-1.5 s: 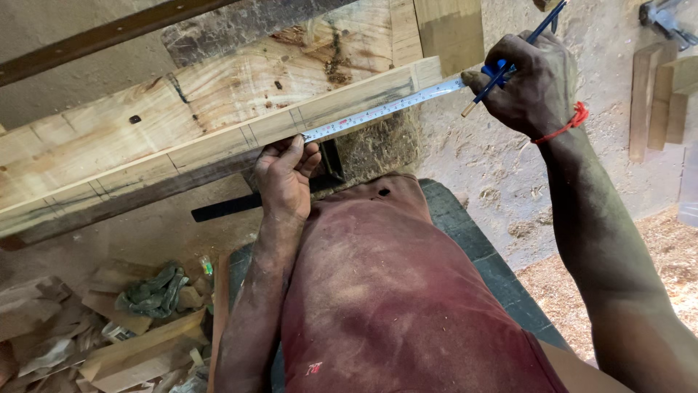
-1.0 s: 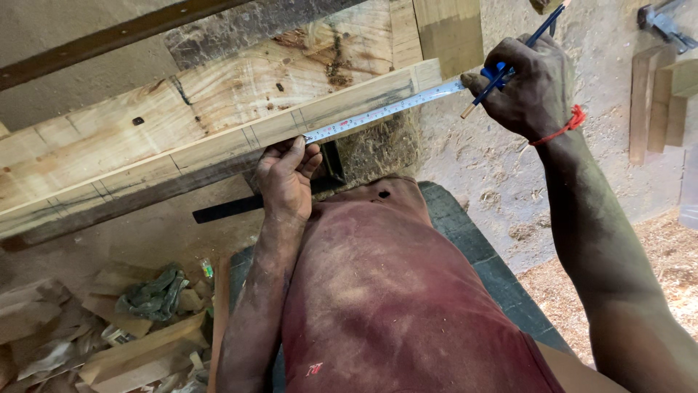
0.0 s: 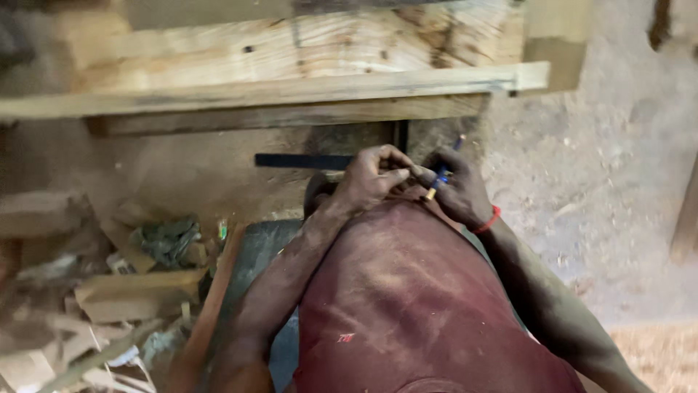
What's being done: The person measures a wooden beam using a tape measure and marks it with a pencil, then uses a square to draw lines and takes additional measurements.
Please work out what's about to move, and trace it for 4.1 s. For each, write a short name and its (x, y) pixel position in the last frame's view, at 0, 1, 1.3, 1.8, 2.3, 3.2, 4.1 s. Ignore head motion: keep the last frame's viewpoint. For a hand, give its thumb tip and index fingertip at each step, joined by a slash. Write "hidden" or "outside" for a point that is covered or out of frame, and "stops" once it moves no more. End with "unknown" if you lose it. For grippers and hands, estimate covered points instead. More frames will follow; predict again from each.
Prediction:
blue tape measure: (438, 178) (262, 138) (239, 119) (227, 116) (226, 113) (243, 111) (247, 109)
dark blue pencil: (444, 170) (285, 132) (263, 106) (274, 102) (274, 98) (277, 98) (280, 96)
left hand: (404, 172)/(408, 167) (93, 139)/(91, 135) (96, 132)/(95, 130) (103, 129)/(104, 128) stops
right hand: (418, 171)/(427, 174) (256, 136)/(275, 140) (242, 116)/(256, 119) (258, 120)/(266, 123) (260, 116)/(268, 118) (254, 113)/(268, 115) (256, 111)/(272, 112)

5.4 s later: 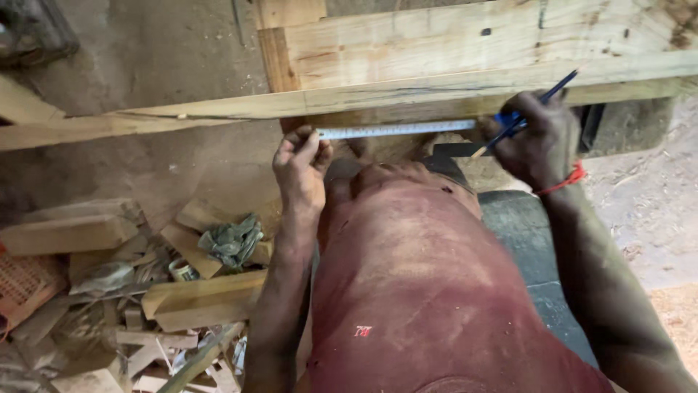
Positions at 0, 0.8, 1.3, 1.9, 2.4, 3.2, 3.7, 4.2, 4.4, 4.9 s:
blue tape measure: (509, 121) (487, 162) (540, 28) (485, 12) (468, 4) stops
dark blue pencil: (526, 112) (519, 155) (621, 2) outside (688, 84) outside outside outside outside outside
left hand: (313, 135)/(308, 132) (386, 180)/(394, 167) (389, 177)/(395, 159) (416, 169)/(418, 149) (457, 90)/(453, 72) (452, 83)/(447, 64) (459, 91)/(454, 71) (474, 137)/(468, 120) (471, 142)/(465, 123) (455, 140)/(450, 122)
right hand: (485, 120)/(508, 124) (478, 154)/(497, 152) (540, 24)/(585, 11) (518, 23)/outside (649, 71)/outside (641, 71)/outside (672, 132)/(680, 99) outside outside outside

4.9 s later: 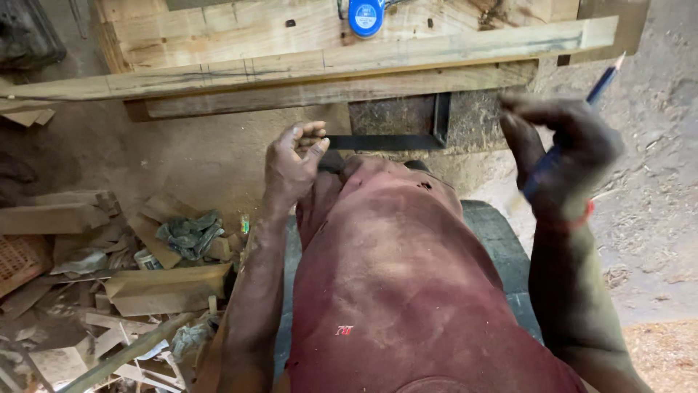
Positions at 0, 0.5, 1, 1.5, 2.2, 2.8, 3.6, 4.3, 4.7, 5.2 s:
blue tape measure: (365, 16) (365, 16) (365, 16) (365, 16) (365, 16) outside outside hidden hidden hidden
dark blue pencil: (567, 133) (443, 39) (443, 30) (429, 34) outside outside (559, 10) (573, 28) hidden hidden
long pale wooden plank with pencil marks: (240, 72) (186, 65) (194, 29) (211, 29) (221, 47) (224, 46) (220, 50) (220, 24) (221, 38) (219, 41)
left hand: (324, 141)/(320, 124) (249, 98)/(222, 66) (224, 77)/(221, 43) (219, 80)/(212, 48) (216, 74)/(218, 43) (222, 76)/(220, 45) (219, 79)/(213, 49) (208, 78)/(206, 47) (207, 87)/(217, 41) (207, 79)/(215, 34)
right hand: (509, 109)/(516, 109) (416, 70)/(421, 18) (427, 54)/(421, 26) (404, 63)/(408, 25) (357, 18)/outside outside (551, 9)/outside (558, 12)/(547, 18) (543, 32)/(551, 11) (532, 23)/(530, 16)

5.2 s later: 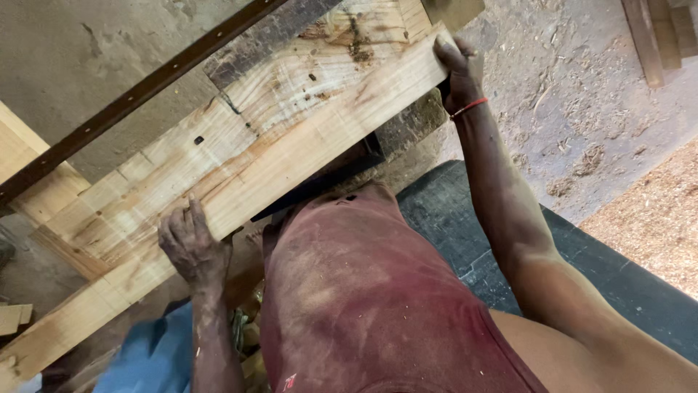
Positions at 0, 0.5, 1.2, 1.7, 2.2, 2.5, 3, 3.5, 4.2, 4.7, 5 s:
long pale wooden plank with pencil marks: (205, 218) (206, 217) (200, 211) (199, 208) (204, 209) (206, 209) (211, 210) (211, 211) (169, 198) (166, 203) (174, 204)
left hand: (201, 230)/(191, 195) (207, 223)/(194, 193) (202, 207)/(182, 186) (219, 220)/(177, 188) (220, 227)/(176, 182) (220, 227)/(179, 182) (229, 229)/(184, 187) (223, 225)/(184, 186) (180, 214)/(155, 174) (184, 217)/(158, 175) (189, 219)/(154, 182)
right hand: (439, 43)/(434, 35) (443, 27)/(441, 26) (427, 30)/(421, 21) (418, 32)/(413, 25) (413, 37)/(411, 24) (411, 34)/(408, 23) (411, 33)/(408, 19) (407, 37)/(406, 22) (412, 30)/(413, 36) (412, 35)/(416, 39) (424, 40)/(430, 46)

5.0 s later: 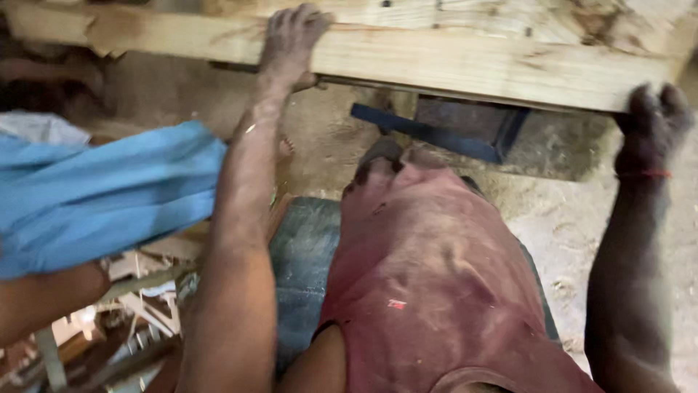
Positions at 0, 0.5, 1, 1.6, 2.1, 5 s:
long pale wooden plank with pencil marks: (322, 50) (335, 60) (338, 60) (337, 58) (362, 66) (298, 73)
left hand: (314, 74)/(329, 18) (316, 84)/(337, 23) (323, 90)/(335, 23) (321, 88)/(325, 13) (329, 67)/(335, 18) (323, 68)/(326, 33)
right hand: (641, 105)/(638, 115) (651, 93)/(630, 72) (627, 97)/(626, 90) (624, 107)/(634, 116) (656, 66)/(649, 58) unknown

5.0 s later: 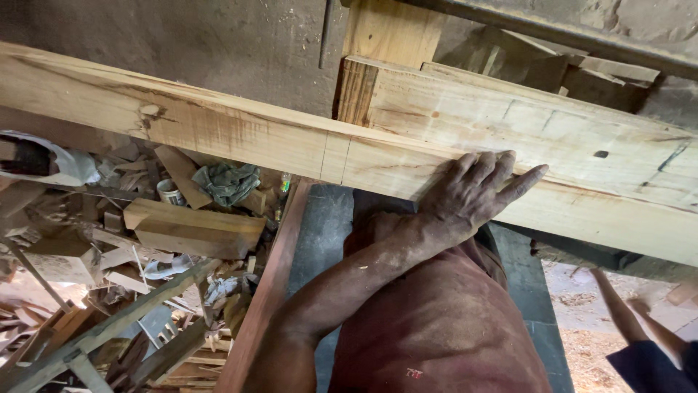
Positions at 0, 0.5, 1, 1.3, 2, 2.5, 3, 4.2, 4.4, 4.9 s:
long pale wooden plank with pencil marks: (458, 180) (455, 182) (439, 173) (444, 174) (471, 163) (483, 150) (488, 168) (476, 168) (473, 175) (451, 179)
left hand: (501, 188)/(542, 165) (490, 187)/(546, 169) (477, 204)/(552, 169) (473, 203)/(556, 171) (466, 189)/(554, 154) (485, 192)/(555, 132) (482, 181)/(508, 138) (488, 189)/(520, 154) (501, 217)/(512, 159) (491, 220)/(485, 159)

